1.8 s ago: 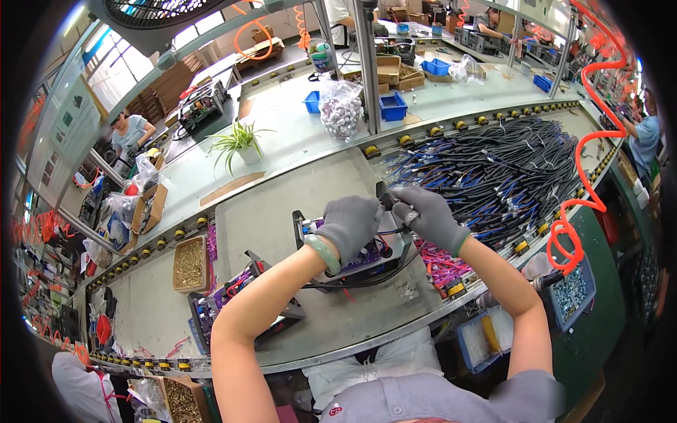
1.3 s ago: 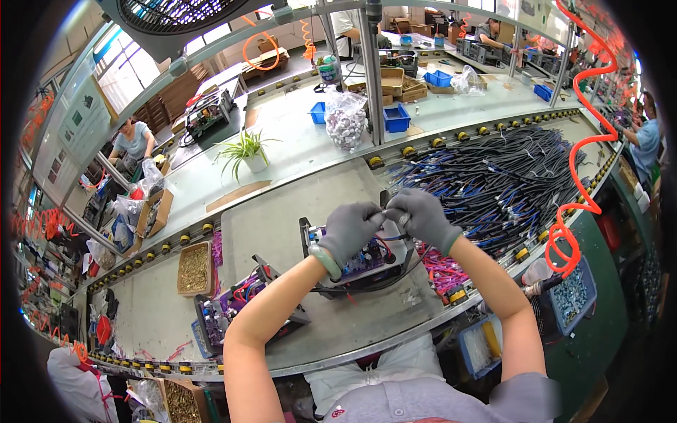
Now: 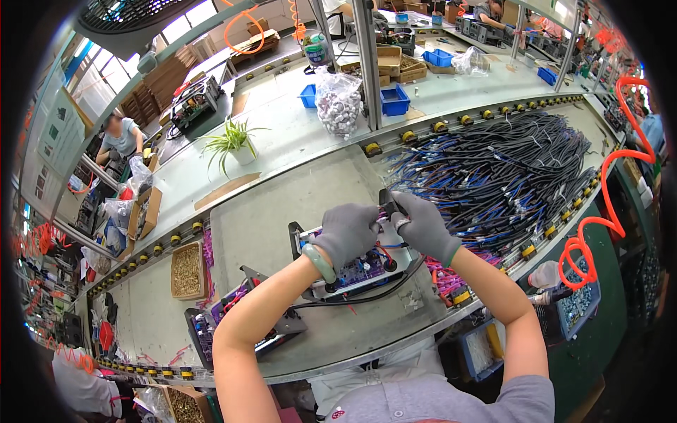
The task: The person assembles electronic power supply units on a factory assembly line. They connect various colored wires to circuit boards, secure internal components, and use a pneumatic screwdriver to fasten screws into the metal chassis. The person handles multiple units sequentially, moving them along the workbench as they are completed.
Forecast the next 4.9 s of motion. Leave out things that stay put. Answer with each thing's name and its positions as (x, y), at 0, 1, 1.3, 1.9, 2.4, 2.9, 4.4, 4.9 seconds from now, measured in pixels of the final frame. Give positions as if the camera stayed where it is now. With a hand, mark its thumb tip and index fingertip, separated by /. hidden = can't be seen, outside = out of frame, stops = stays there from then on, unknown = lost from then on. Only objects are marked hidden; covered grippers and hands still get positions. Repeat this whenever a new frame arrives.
grey power supply chassis with purple circuit board: (358, 262) (344, 260) (348, 247) (345, 250) (354, 270) stops
grey power supply chassis with purple circuit board: (238, 315) (238, 315) (247, 311) (243, 291) (251, 313) stops
orange-handled pliers: hidden hidden hidden hidden hidden hidden (310, 333) (252, 319)
left hand: (373, 225)/(369, 225) (196, 347)/(189, 331) (247, 346)/(236, 333) (229, 319)/(232, 322) (216, 370)/(213, 359) (237, 316)/(232, 312) (221, 323)/(222, 322) (218, 320)/(220, 317)
right hand: (396, 214)/(393, 203) (383, 253)/(369, 230) (362, 252)/(341, 238) (348, 214)/(343, 209) (388, 216)/(376, 199) (478, 306)/(475, 298) (335, 342)/(310, 324) (273, 319)/(255, 310)

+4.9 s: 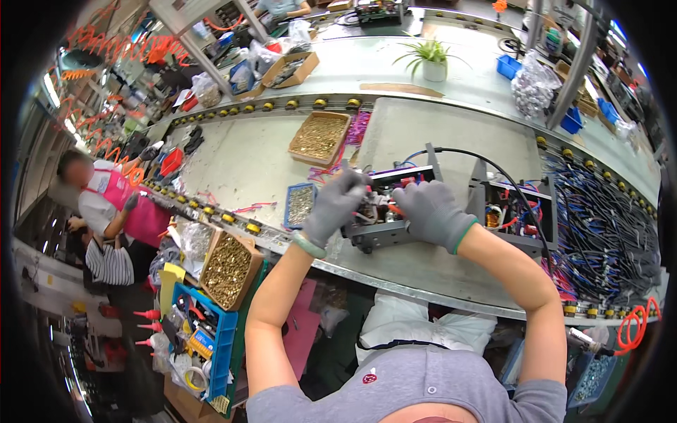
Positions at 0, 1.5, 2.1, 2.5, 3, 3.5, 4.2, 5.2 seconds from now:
orange-handled pliers: (396, 207) (529, 244) (525, 231) (524, 227) (521, 231) (524, 296) hidden hidden
left hand: (360, 189)/(362, 188) (487, 203)/(487, 200) (486, 203)/(488, 200) (487, 202)/(487, 198) (482, 172)/(484, 166) (354, 148)/(353, 139) (241, 263)/(232, 250) (207, 264)/(213, 260)
right hand: (416, 218)/(406, 200) (521, 233)/(517, 243) (522, 219)/(519, 231) (517, 217)/(514, 227) (525, 257)/(529, 233) (522, 309)/(527, 287) (550, 262)/(562, 253) (558, 286)/(568, 275)

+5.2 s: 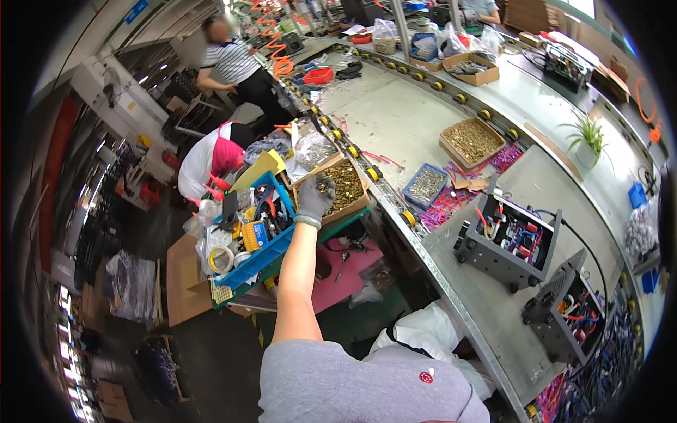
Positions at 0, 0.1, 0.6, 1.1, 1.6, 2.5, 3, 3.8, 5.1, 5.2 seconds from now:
pneumatic screwdriver: hidden hidden (545, 347) (572, 324) (581, 334) (598, 310) (609, 318) (609, 314) (584, 208) (581, 208)
handful of brass screws: (325, 187) (324, 186) (330, 203) (438, 240) (510, 289) hidden hidden hidden hidden hidden
left hand: (312, 174)/(319, 175) (314, 174)/(320, 176) (326, 191)/(329, 191) (444, 238)/(451, 238) (506, 275)/(513, 284) (507, 281)/(508, 303) (496, 224)/(481, 211) (486, 227)/(485, 219) (500, 221)/(486, 211) (503, 219)/(488, 214)
right hand: (552, 402)/(563, 400) (558, 393)/(569, 390) (520, 337)/(536, 322) (555, 322)/(563, 283) (571, 325)/(586, 293) (575, 315)/(590, 287) (592, 327)/(604, 295) (588, 315)/(601, 290) (537, 202)/(553, 194) (532, 202)/(547, 193)

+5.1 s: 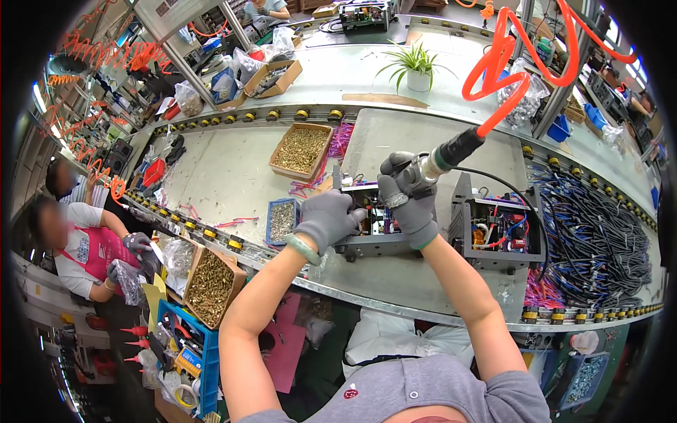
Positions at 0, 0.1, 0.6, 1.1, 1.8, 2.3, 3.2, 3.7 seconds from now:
pneumatic screwdriver: (419, 173) (415, 180) (354, 144) (420, 179) (508, 259) (514, 267) (522, 249) (504, 229)
left hand: (362, 213)/(344, 212) (364, 209)/(348, 213) (366, 208)/(352, 215) (309, 246)/(316, 237) (398, 260)/(414, 262) (402, 250)/(422, 260) (355, 206)/(346, 206) (356, 230)/(353, 229)
right hand: (380, 178)/(392, 157) (374, 184)/(385, 163) (337, 165)/(342, 151) (371, 193)/(382, 164) (479, 262)/(484, 227) (499, 279)/(490, 236) (507, 250)/(506, 210) (477, 233)/(478, 197)

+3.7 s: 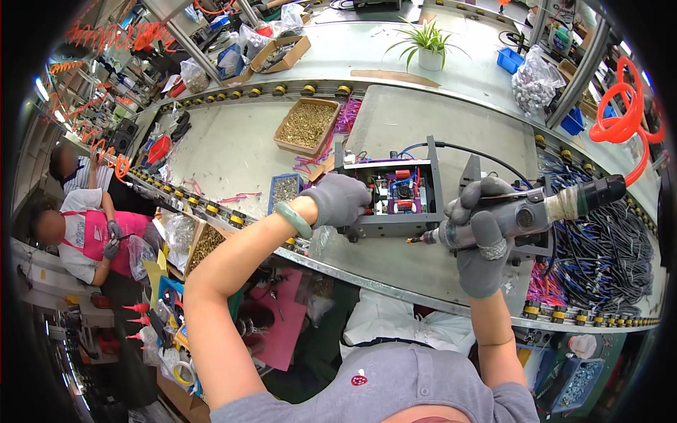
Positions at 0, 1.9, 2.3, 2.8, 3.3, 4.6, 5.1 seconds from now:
pneumatic screwdriver: (513, 217) (535, 274) (583, 306) (600, 314) (598, 319) (591, 240) (561, 218)
left hand: (359, 208)/(356, 207) (419, 261)/(426, 274) (477, 256)/(481, 274) (499, 227)/(498, 246) (494, 206)/(488, 208) (483, 202)/(477, 199) (489, 206)/(479, 200)
right hand: (484, 219)/(487, 180) (514, 284)/(520, 232) (559, 325)/(576, 277) (595, 321)/(607, 280) (597, 323)/(604, 289) (576, 220)/(584, 210) (531, 194)/(549, 186)

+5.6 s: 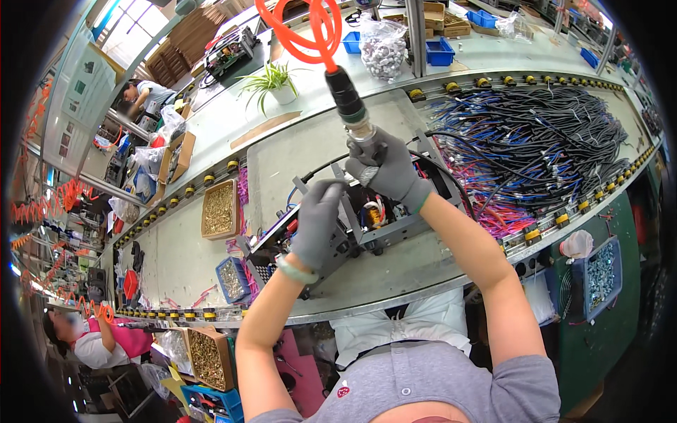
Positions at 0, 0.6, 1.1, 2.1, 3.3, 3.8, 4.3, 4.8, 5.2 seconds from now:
grey power supply chassis with purple circuit board: (394, 206) (394, 206) (394, 206) (394, 206) (394, 206) (394, 206) (394, 206) (396, 195) (371, 166)
grey power supply chassis with purple circuit board: (296, 245) (296, 245) (296, 245) (296, 245) (296, 245) (296, 245) (296, 245) (297, 241) (248, 222)
pneumatic screwdriver: (360, 132) (499, 256) (498, 262) (513, 217) (466, 182) (456, 145) (429, 199) (374, 202) (343, 168)
left hand: (339, 189)/(345, 189) (395, 257)/(406, 250) (385, 249)/(403, 261) (377, 220)/(373, 221) (395, 228)/(385, 229) (403, 201)/(405, 198) (189, 332)/(197, 332) (273, 247)/(262, 223) (236, 243)/(219, 238)
right hand: (348, 163)/(349, 145) (478, 279)/(474, 216) (472, 290)/(474, 225) (496, 222)/(495, 178) (403, 196)/(413, 178) (410, 173)/(411, 153) (416, 179)/(407, 171) (357, 189)/(357, 191) (329, 181)/(327, 169)

